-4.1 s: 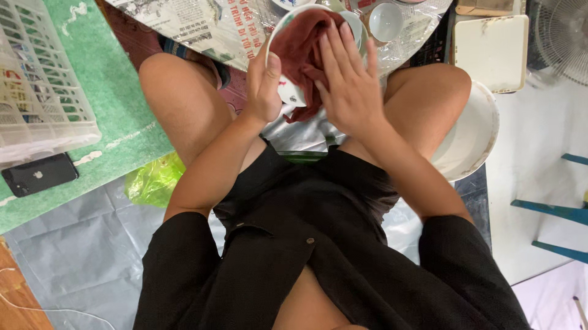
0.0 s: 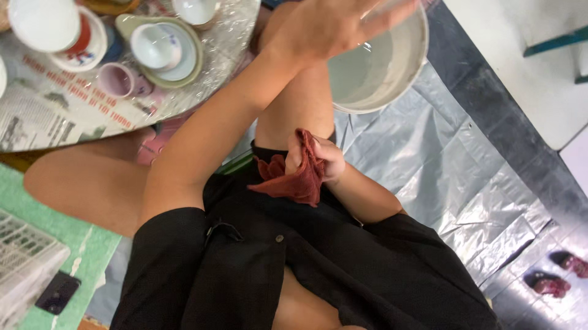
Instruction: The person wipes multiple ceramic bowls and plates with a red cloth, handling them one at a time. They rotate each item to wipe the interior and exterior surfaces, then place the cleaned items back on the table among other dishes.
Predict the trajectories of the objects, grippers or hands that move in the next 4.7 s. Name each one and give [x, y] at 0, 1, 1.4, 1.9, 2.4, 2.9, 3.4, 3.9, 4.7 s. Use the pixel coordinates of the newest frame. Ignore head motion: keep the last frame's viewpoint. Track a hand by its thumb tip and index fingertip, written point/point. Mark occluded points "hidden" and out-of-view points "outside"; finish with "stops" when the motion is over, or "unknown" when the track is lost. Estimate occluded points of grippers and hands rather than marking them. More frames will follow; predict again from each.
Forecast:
dark red cloth: [296, 176] [136, 90] [49, 124] [124, 98] [111, 99] [106, 85] [114, 88] [105, 91] [130, 79]
small white saucer: hidden [131, 91] [126, 93] [121, 94] [124, 109] [125, 112] [103, 104] [82, 92] [122, 98]
left hand: [360, 15]/[393, 3] [97, 115]/[130, 46] [108, 153]/[76, 90] [90, 122]/[138, 68] [101, 136]/[129, 77] [88, 120]/[123, 66] [79, 110]/[106, 67] [82, 96]/[81, 66] [109, 96]/[95, 76]
right hand: [318, 144]/[301, 161] [197, 122]/[111, 115] [87, 167]/[21, 105] [152, 105]/[116, 92] [140, 127]/[130, 138] [136, 120]/[102, 115] [142, 122]/[139, 127] [115, 95]/[91, 47] [145, 71]/[141, 58]

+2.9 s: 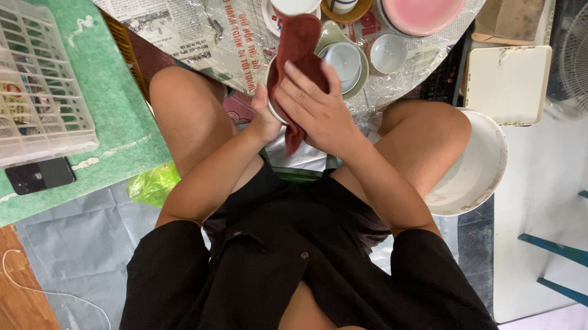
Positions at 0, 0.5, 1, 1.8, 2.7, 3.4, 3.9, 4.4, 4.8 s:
dark red cloth: [300, 69] [309, 78] [296, 74] [317, 76] [324, 86] [311, 102] [357, 82] [282, 93] [259, 89]
small white saucer: [277, 90] [278, 78] [270, 57] [298, 85] [301, 77] [300, 131] [272, 84] [307, 72] [257, 55]
left hand: [255, 80]/[299, 53] [264, 72]/[301, 52] [271, 62]/[284, 38] [290, 76]/[291, 54] [295, 92]/[305, 72] [311, 155]/[301, 76] [245, 97]/[294, 50] [287, 131]/[281, 77] [229, 76]/[287, 46]
right hand: [293, 107]/[277, 88] [304, 116]/[300, 118] [313, 87]/[326, 42] [334, 80]/[341, 70] [329, 83]/[354, 85] [313, 104]/[307, 76] [410, 63]/[380, 58] [276, 135]/[274, 79] [292, 107]/[279, 73]

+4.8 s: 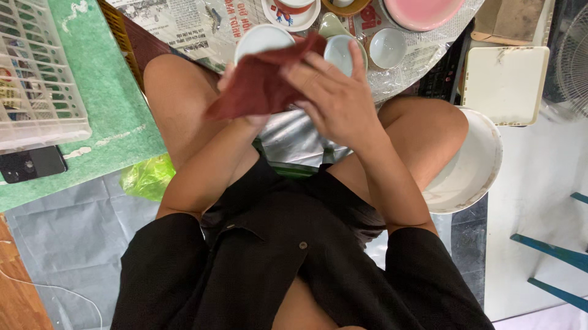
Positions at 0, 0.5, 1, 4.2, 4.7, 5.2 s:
dark red cloth: [265, 82] [274, 75] [292, 107] [414, 42] [336, 85] [352, 13]
small white saucer: [265, 48] [278, 45] [297, 72] hidden outside outside
left hand: [236, 68]/[295, 40] [277, 70]/[309, 51] [278, 73]/[288, 83] unknown
right hand: [297, 103]/[286, 67] [289, 112]/[276, 82] [308, 107]/[307, 96] [469, 34]/[448, 3] [415, 29]/[391, 5] [402, 39]/[377, 17]

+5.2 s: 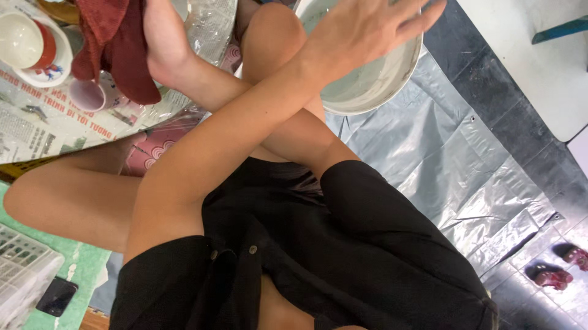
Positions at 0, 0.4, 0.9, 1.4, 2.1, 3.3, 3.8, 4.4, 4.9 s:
dark red cloth: [115, 46] [142, 48] [148, 26] [64, 171] [52, 174] [60, 189] [67, 192] [61, 176] [60, 163]
white dish with blue patterned outside: hidden [368, 22] [50, 145] hidden hidden [78, 137] [71, 145] [34, 150] [16, 146]
left hand: [379, 3]/outside [365, 71]/outside outside/[45, 90] [50, 170]/[69, 118] [48, 150]/[57, 113] [73, 138]/[90, 108] [67, 162]/[94, 117] [53, 177]/[32, 137] [57, 202]/[44, 127]
right hand: [181, 23]/[150, 22] [210, 23]/[181, 17] [186, 25]/[130, 5] [116, 195]/[74, 186] [110, 227]/[61, 185] [73, 179]/[66, 182] [84, 196]/[54, 189] [80, 164]/[54, 167] [86, 157]/[40, 151]

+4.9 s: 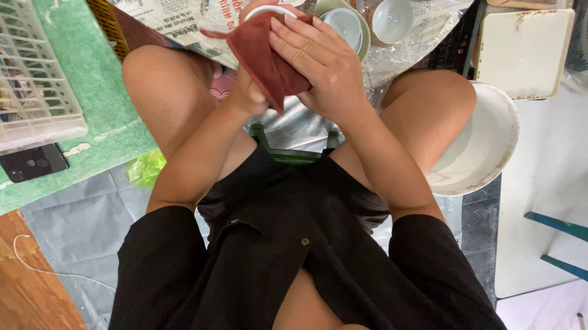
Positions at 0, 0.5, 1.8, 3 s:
dark red cloth: [268, 57] [256, 79] [281, 56] [319, 69]
white dish with blue patterned outside: [273, 18] [279, 36] [268, 52] [293, 86]
left hand: [271, 94]/[287, 18] [282, 60]/[286, 16] [297, 93]/[260, 2] [281, 108]/[307, 48]
right hand: [286, 67]/[274, 36] [279, 82]/[258, 58] [283, 74]/[286, 43] [308, 62]/[313, 29]

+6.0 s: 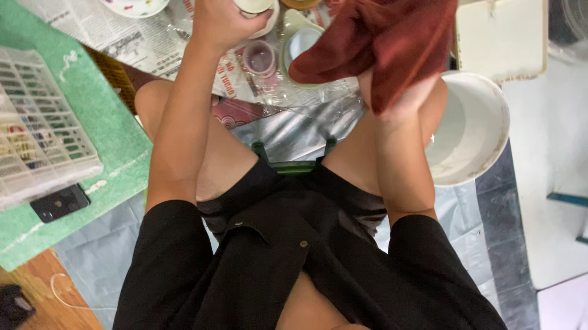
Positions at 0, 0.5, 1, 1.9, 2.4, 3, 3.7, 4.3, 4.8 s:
dark red cloth: [390, 41] [539, 213] [530, 226] [291, 73] [322, 86] [303, 76] [388, 49] [288, 91] [333, 103]
small red-orange and white bowl: hidden hidden [498, 153] [290, 57] [290, 76] [292, 84] [282, 77] [284, 59] [304, 79]
right hand: [385, 23]/[401, 10] [565, 211]/[562, 223] [563, 243]/[556, 223] [314, 77]/[296, 63] [304, 73]/[297, 61] [296, 94]/[295, 69] [371, 48]/[375, 16] [304, 99]/[298, 77] [324, 80]/[313, 66]

